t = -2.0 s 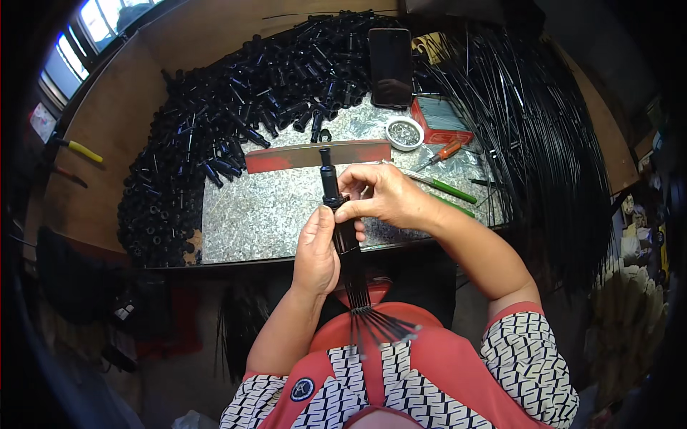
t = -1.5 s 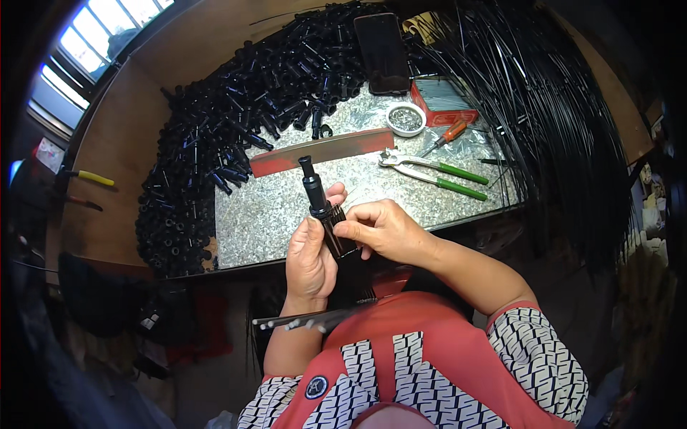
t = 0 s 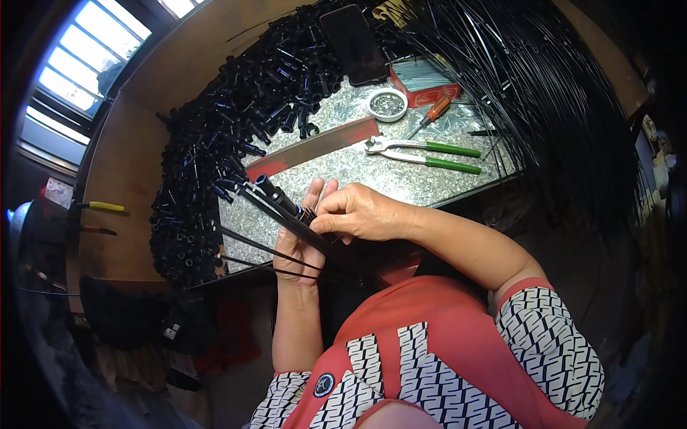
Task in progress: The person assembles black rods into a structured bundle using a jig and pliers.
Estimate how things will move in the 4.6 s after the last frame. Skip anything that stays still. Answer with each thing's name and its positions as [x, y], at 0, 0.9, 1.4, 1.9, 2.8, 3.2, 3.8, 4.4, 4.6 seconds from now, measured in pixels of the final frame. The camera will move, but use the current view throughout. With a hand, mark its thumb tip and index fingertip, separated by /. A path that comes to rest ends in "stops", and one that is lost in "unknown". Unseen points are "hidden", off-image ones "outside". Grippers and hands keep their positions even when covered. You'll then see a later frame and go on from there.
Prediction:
black umbrella rib bundle with tubular runner: [322, 245] [251, 238] [250, 239] [244, 247] [245, 251] [238, 261] [232, 272] [239, 274] [243, 267]
left hand: [294, 218]/[315, 186] [254, 239]/[253, 236] [254, 239]/[245, 227] [258, 247]/[244, 235] [275, 241]/[241, 225] [267, 250]/[253, 246] [261, 256]/[240, 256] [272, 257]/[252, 257] [284, 255]/[264, 250]
right hand: [313, 226]/[328, 235] [272, 244]/[294, 238] [271, 249]/[290, 242] [272, 257]/[294, 248] [279, 248]/[289, 242] [281, 258]/[286, 253] [272, 271]/[289, 255] [283, 269]/[292, 257] [290, 273]/[304, 257]

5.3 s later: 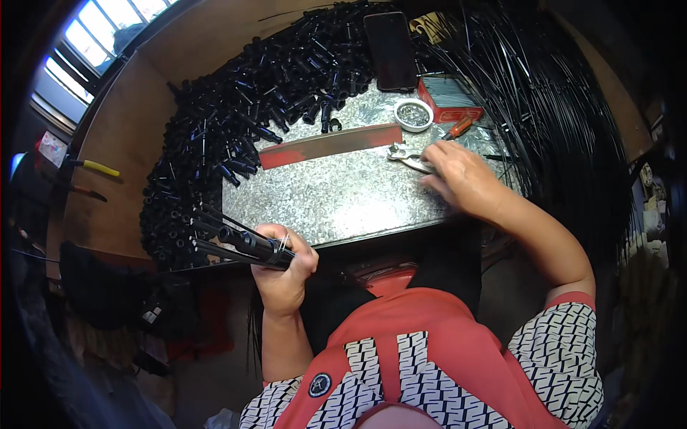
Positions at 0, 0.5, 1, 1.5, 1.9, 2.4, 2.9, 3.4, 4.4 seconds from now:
black umbrella rib bundle with tubular runner: [255, 247] [254, 247] [273, 244] [291, 248] [298, 241] [278, 257] [283, 245] [310, 232] [308, 243]
green-handled pliers: [421, 162] [429, 160] [434, 162] [388, 201] [380, 226] [373, 274] [377, 249] [389, 232] [395, 245]
left hand: [309, 246]/[288, 241] [278, 272]/[286, 245] [318, 237]/[302, 241] [349, 266]/[309, 239] [350, 264]/[318, 224] [322, 274]/[310, 245] [314, 263]/[302, 235] [354, 257]/[336, 221] [343, 282]/[318, 229]
right hand: [427, 179]/[430, 159] [442, 173]/[449, 157] [451, 179]/[459, 167] [431, 185]/[422, 168] [424, 227]/[425, 213] [409, 311]/[404, 281] [404, 265]/[402, 235] [414, 244]/[404, 206] [427, 252]/[425, 221]

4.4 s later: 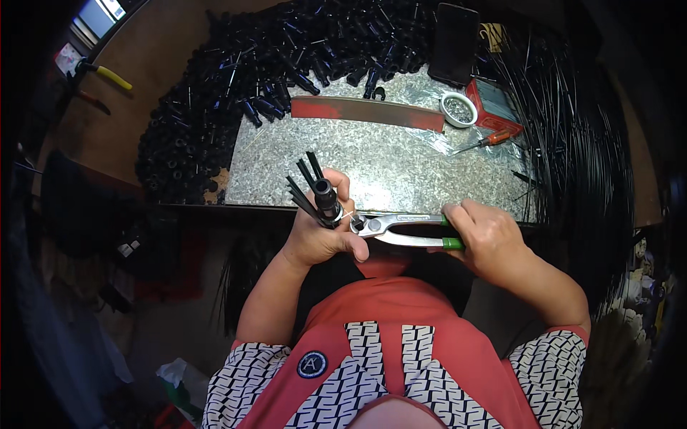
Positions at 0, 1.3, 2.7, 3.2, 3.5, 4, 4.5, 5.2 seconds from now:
black umbrella rib bundle with tubular runner: [327, 204] [310, 207] [329, 222] [336, 210] [347, 215] [341, 211] [328, 211] [349, 230]
green-handled pliers: [413, 231] [430, 199] [421, 234] [411, 247] [415, 238] [409, 234] [419, 194] [432, 97]
left hand: [358, 255]/[339, 192] [352, 249]/[329, 211] [365, 264]/[367, 206] [357, 262]/[373, 210] [380, 269]/[382, 213] [369, 255]/[368, 212] [362, 242]/[357, 199] [392, 257]/[377, 208]
right hand: [441, 246]/[451, 215] [470, 193]/[484, 185] [461, 259]/[465, 227] [457, 264]/[451, 271] [454, 266]/[445, 223] [436, 256]/[423, 233] [442, 209]/[447, 203] [457, 109]/[459, 109]

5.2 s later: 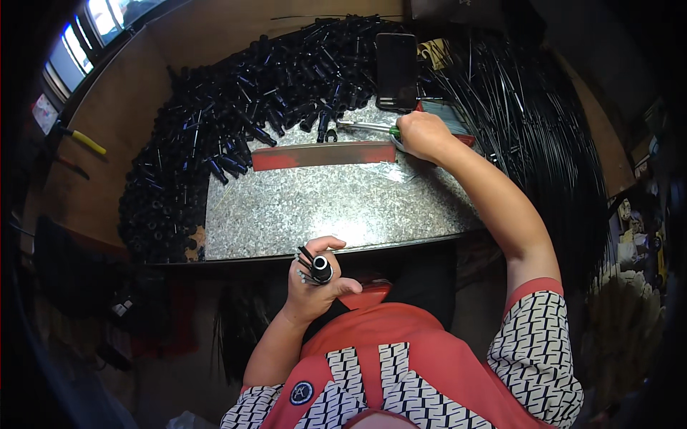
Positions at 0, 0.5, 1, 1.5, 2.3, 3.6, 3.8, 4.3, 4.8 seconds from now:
black umbrella rib bundle with tubular runner: [319, 270] [306, 265] [332, 265] [311, 262] [301, 263] [268, 270] [272, 270] [274, 269] [278, 266]
green-handled pliers: [381, 128] [385, 108] [380, 172] [357, 200] [339, 215] [337, 276] [340, 274] stops
left hand: [363, 288]/[341, 246] [351, 279]/[325, 237] [372, 281]/[345, 223] [355, 278]/[330, 235] [333, 292]/[313, 228] [301, 302]/[312, 254] [306, 301]/[312, 252] [317, 295]/[309, 247] [322, 299]/[313, 246]
right hand: [407, 134]/[409, 133] [401, 131]/[407, 130] [359, 219]/[352, 224] [342, 237]/[343, 230] [325, 269]/[323, 262] [391, 272]/[357, 248] [394, 270]/[358, 244] [393, 267]/[359, 241] [397, 277]/[361, 244]

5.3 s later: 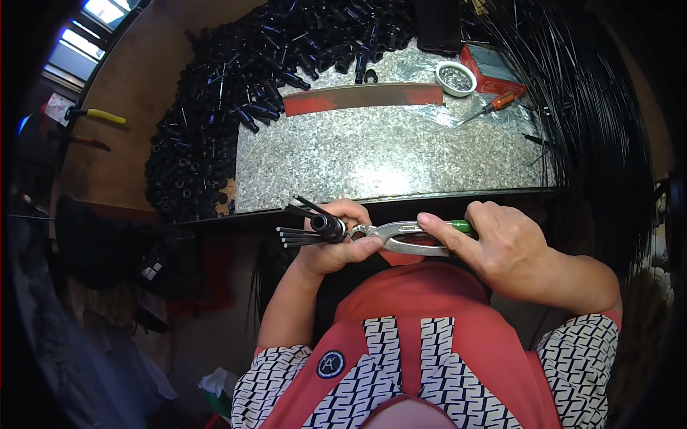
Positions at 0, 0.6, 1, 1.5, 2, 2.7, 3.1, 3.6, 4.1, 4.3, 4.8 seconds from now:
black umbrella rib bundle with tubular runner: [326, 228] [209, 218] [333, 233] [431, 209] [402, 202] [392, 186] [392, 156] [414, 150] [389, 175] [391, 170] [390, 168]
green-handled pliers: [408, 238] [417, 147] [434, 166] stops
small black notched plastic cap: hidden hidden hidden hidden hidden hidden hidden hidden [270, 92] [302, 77] [316, 70]
left hand: [381, 248]/[369, 223] [172, 238]/[230, 180] [196, 230]/[240, 188] [401, 230]/[347, 128] [372, 152]/[368, 96] [414, 108]/[400, 103] [313, 85]/[297, 52] [209, 178]/[204, 162] [255, 108]/[259, 78] [291, 98]/[290, 60] [304, 86]/[306, 48]
right hand: [465, 245]/[425, 217] [436, 193]/[429, 143] [437, 283]/[413, 200] [397, 250]/[410, 243] [421, 254]/[399, 206] [405, 146]/[396, 143] [398, 119]/[388, 120] [412, 108]/[411, 111] [375, 129]/[378, 133] [368, 122]/[370, 128] [369, 115]/[370, 125]

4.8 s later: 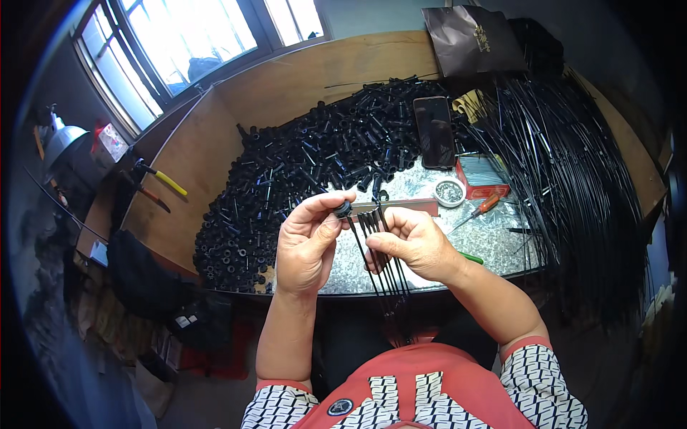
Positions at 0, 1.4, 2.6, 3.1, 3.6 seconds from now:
black umbrella rib bundle with tubular runner: [384, 268] [385, 273] [357, 267] [359, 276] [337, 279]
small black notched plastic cap: [342, 209] [353, 215] [324, 216] [320, 231] [327, 267]
left hand: [335, 218]/[337, 195] [345, 230]/[348, 209] [335, 231]/[323, 206] [348, 239]/[332, 219] [343, 262]/[333, 257]
right hand: [372, 236]/[374, 241] [366, 241]/[366, 250] [344, 253]/[360, 251] [341, 252]/[356, 252] [400, 270]/[413, 259]

